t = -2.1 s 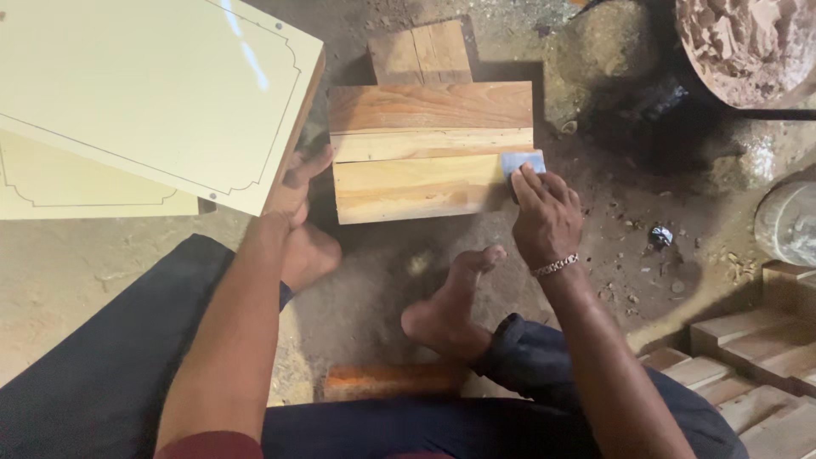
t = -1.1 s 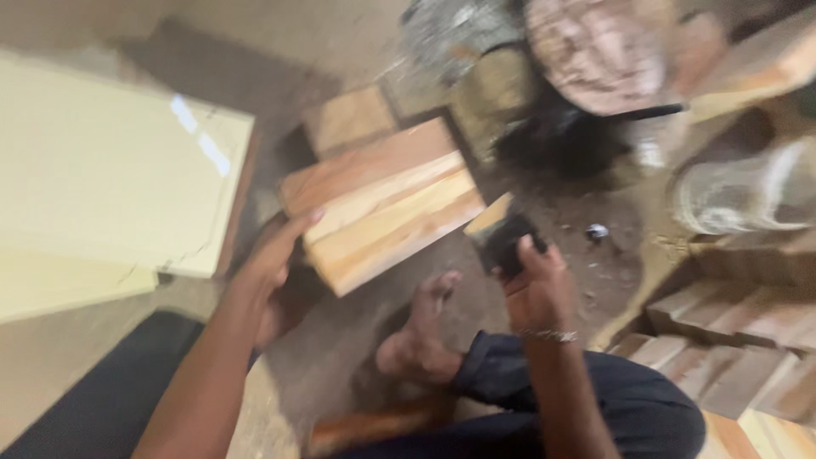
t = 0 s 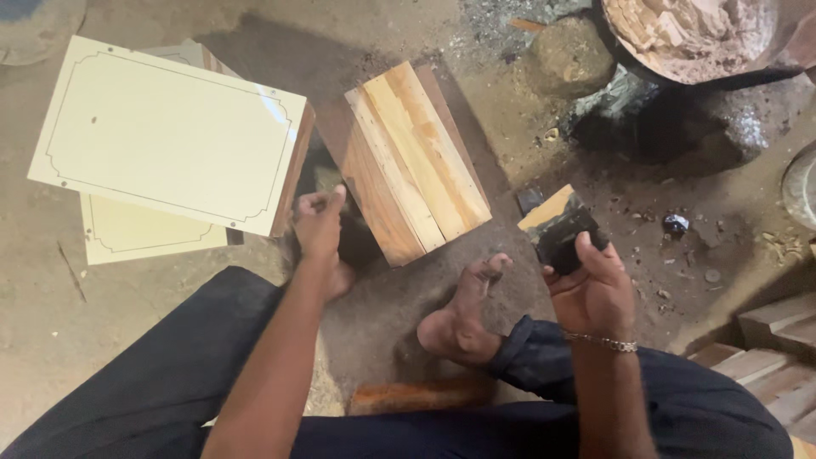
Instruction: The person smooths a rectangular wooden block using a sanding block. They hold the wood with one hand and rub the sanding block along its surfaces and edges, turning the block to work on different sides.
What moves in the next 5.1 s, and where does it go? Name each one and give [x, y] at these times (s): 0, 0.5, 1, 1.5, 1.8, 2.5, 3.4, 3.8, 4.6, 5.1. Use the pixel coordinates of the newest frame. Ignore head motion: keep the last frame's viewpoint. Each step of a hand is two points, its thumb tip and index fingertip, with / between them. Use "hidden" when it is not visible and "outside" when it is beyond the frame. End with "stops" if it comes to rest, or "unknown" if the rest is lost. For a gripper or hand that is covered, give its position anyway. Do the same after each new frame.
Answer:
striped wooden block with a cream face: [405, 163] [399, 171] [403, 164] [423, 168] [426, 171] [425, 168] [425, 165] [430, 167] [437, 169] [437, 184]
flat dark sanding scraper: [562, 229] [549, 239] [546, 238] [533, 217] [502, 179] [474, 194] [425, 179] [405, 184] [386, 203] [687, 14]
left hand: [338, 190]/[326, 194] [371, 199]/[365, 191] [393, 206]/[390, 205] [348, 207]/[347, 200] [357, 210]/[353, 203] [358, 212]/[352, 203] [362, 212]/[361, 204] [363, 212]/[365, 206] [329, 201]/[366, 207] [339, 210]/[368, 213]
right hand: [583, 237]/[575, 226] [569, 245]/[560, 234] [566, 238]/[559, 227] [536, 225]/[540, 214] [502, 200]/[499, 179] [477, 208]/[468, 190] [413, 226]/[419, 184] [405, 210]/[396, 184] [394, 222]/[375, 194] [700, 8]/outside

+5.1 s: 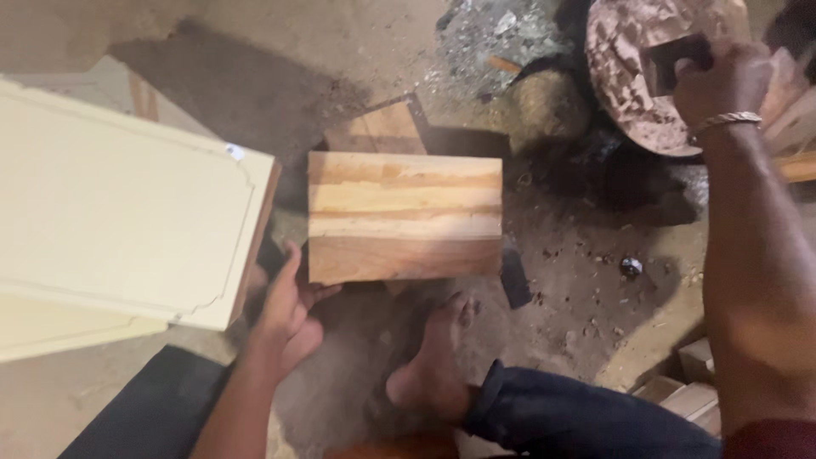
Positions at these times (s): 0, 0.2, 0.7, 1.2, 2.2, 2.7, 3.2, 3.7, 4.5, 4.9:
striped wooden block with a cream face: [405, 217] [407, 220] [408, 221] [407, 187] [418, 186] [412, 188] [404, 193] [404, 200] [403, 193] [396, 192]
flat dark sanding scraper: [676, 64] [678, 46] [705, 56] [423, 194] [314, 216] [353, 230] [473, 234] [493, 241] [457, 237] [403, 247]
left hand: [292, 248]/[325, 246] [292, 251]/[325, 249] [298, 251]/[329, 252] [318, 245]/[332, 236] [331, 249]/[341, 240] [330, 253]/[344, 241] [307, 243]/[325, 239] [297, 241]/[314, 233] [298, 237]/[316, 230] [292, 233]/[302, 231]
right hand: [690, 61]/[698, 50] [676, 49]/[691, 48] [717, 54]/[721, 47] [433, 197]/[435, 178] [332, 235]/[313, 219] [368, 242]/[352, 227] [484, 248]/[480, 234] [494, 252]/[488, 242] [465, 257]/[452, 244] [408, 260]/[399, 249]

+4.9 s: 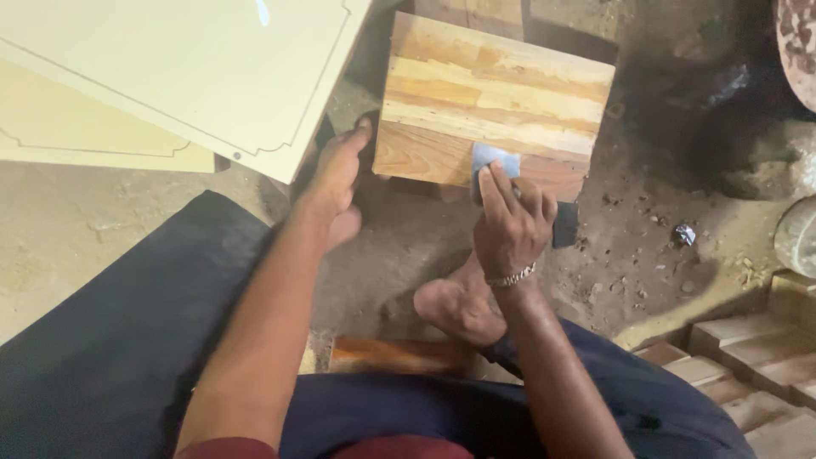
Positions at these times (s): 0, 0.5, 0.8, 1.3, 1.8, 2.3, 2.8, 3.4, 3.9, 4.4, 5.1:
striped wooden block with a cream face: [493, 106] [493, 103] [498, 104] [506, 106] [495, 101] [510, 101] [499, 108] [501, 110] [497, 110] [496, 121] [549, 104]
flat dark sanding scraper: [493, 167] [452, 144] [421, 140] [390, 140] [454, 148] [406, 134] [593, 161] [394, 139] [551, 134] [584, 173] [783, 305]
left hand: [368, 117]/[370, 122] [359, 125]/[369, 130] [353, 127]/[358, 124] [346, 137]/[369, 137] [350, 132]/[375, 132] [349, 137]/[365, 133] [350, 134]/[359, 128] [344, 128]/[374, 129] [350, 126]/[372, 130] [384, 126]/[396, 124] [521, 163]/[495, 119]
right hand: [494, 183]/[489, 168] [445, 172]/[446, 149] [425, 176]/[416, 143] [391, 178]/[380, 139] [466, 151]/[464, 138] [405, 171]/[398, 139] [603, 160]/[609, 150] [406, 167]/[402, 127] [545, 141]/[546, 121] [584, 185]/[586, 164] [811, 320]/outside

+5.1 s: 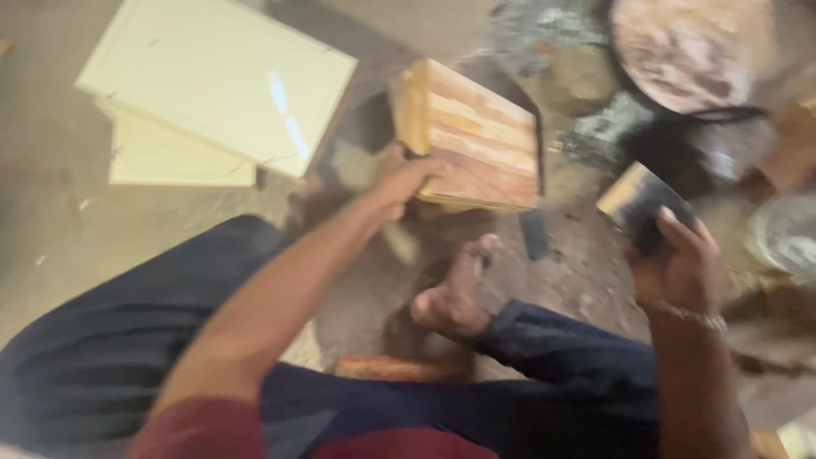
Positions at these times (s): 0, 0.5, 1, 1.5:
striped wooden block with a cream face: [469, 135] [280, 41] [247, 86] [242, 85]
flat dark sanding scraper: [644, 208] [592, 179] [611, 98] [614, 97]
left hand: [446, 164]/[429, 147] [287, 140]/[276, 101] [228, 223]/[235, 182] [239, 237]/[220, 172]
right hand: [663, 211]/[661, 192] [603, 176]/[609, 165] [620, 108]/[612, 107] [612, 118]/[605, 109]

